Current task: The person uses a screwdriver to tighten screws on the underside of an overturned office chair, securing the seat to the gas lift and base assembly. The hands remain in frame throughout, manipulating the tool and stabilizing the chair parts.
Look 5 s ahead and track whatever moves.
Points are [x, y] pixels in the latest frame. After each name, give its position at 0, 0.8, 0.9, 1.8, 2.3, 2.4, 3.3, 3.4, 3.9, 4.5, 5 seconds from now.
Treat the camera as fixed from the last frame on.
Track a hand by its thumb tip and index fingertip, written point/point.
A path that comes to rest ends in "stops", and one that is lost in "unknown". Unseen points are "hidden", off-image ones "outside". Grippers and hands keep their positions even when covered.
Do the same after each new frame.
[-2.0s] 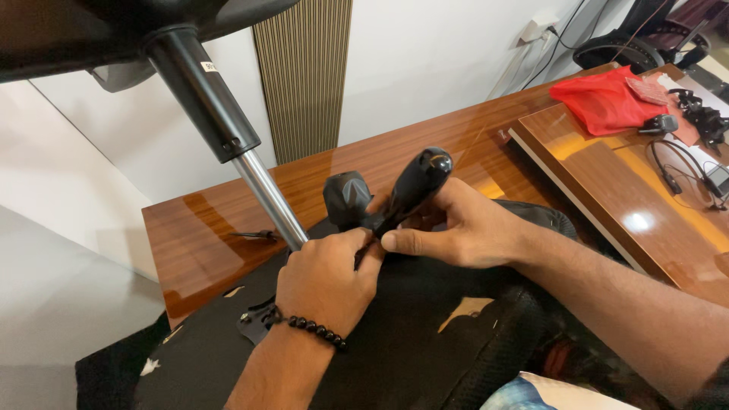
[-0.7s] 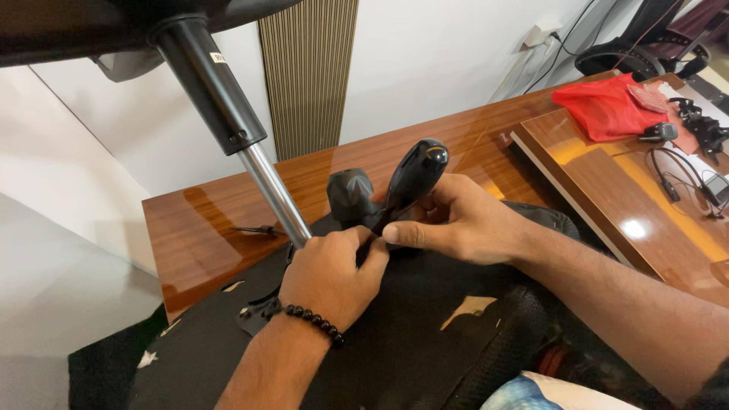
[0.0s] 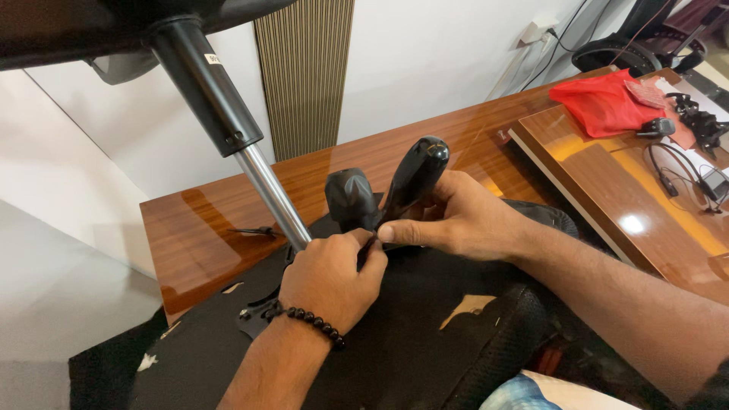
right hand: [389, 236]/[386, 214] [392, 237]/[380, 210] [389, 239]/[385, 221] [391, 239]/[378, 211] [395, 234]/[376, 206] [395, 230]/[378, 207] [393, 230]/[377, 210] [391, 233]/[384, 214] [391, 235]/[375, 214] [396, 217]/[372, 200] [390, 223]/[379, 204]

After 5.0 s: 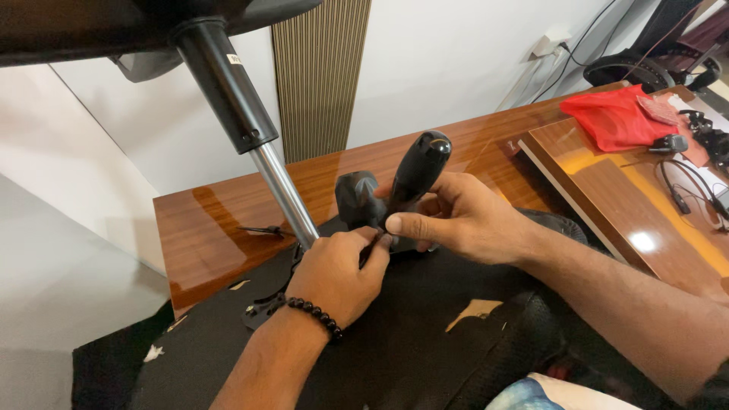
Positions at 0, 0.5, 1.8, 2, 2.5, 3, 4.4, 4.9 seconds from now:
black-handled screwdriver: [413, 179] [416, 187] [415, 188] [412, 193] [402, 181] [407, 177] [424, 188] [435, 186]
left hand: [384, 244]/[381, 254] [384, 244]/[380, 254] [383, 245]/[376, 256] [384, 248]/[376, 261] [379, 246]/[375, 256] [380, 242]/[376, 243] [389, 241]/[394, 246] [354, 261]/[364, 220]
right hand: [398, 223]/[388, 205] [397, 235]/[378, 211] [396, 238]/[392, 223] [396, 243]/[378, 214] [398, 229]/[386, 209] [394, 226]/[385, 207] [402, 232]/[389, 205] [415, 229]/[402, 208]

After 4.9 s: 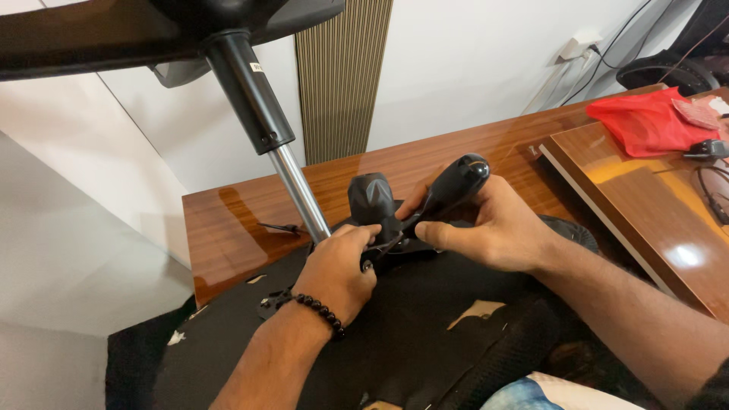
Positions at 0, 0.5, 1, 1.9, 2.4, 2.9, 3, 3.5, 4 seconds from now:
black-handled screwdriver: [444, 195] [443, 207] [431, 221] [430, 200] [437, 186] [430, 203] [427, 198] [428, 189] [422, 193]
left hand: [365, 266]/[375, 227] [379, 272]/[383, 252] [381, 269]/[383, 257] [387, 264]/[384, 261] [395, 255]/[387, 258] [388, 261]/[390, 262] [387, 261]/[386, 263] [385, 261]/[390, 250] [384, 261]/[388, 253]
right hand: [423, 237]/[411, 216] [421, 249]/[407, 226] [416, 261]/[403, 238] [414, 244]/[398, 221] [410, 230]/[406, 213] [414, 248]/[395, 220] [412, 243]/[396, 220] [411, 233]/[409, 213] [410, 241]/[394, 209]

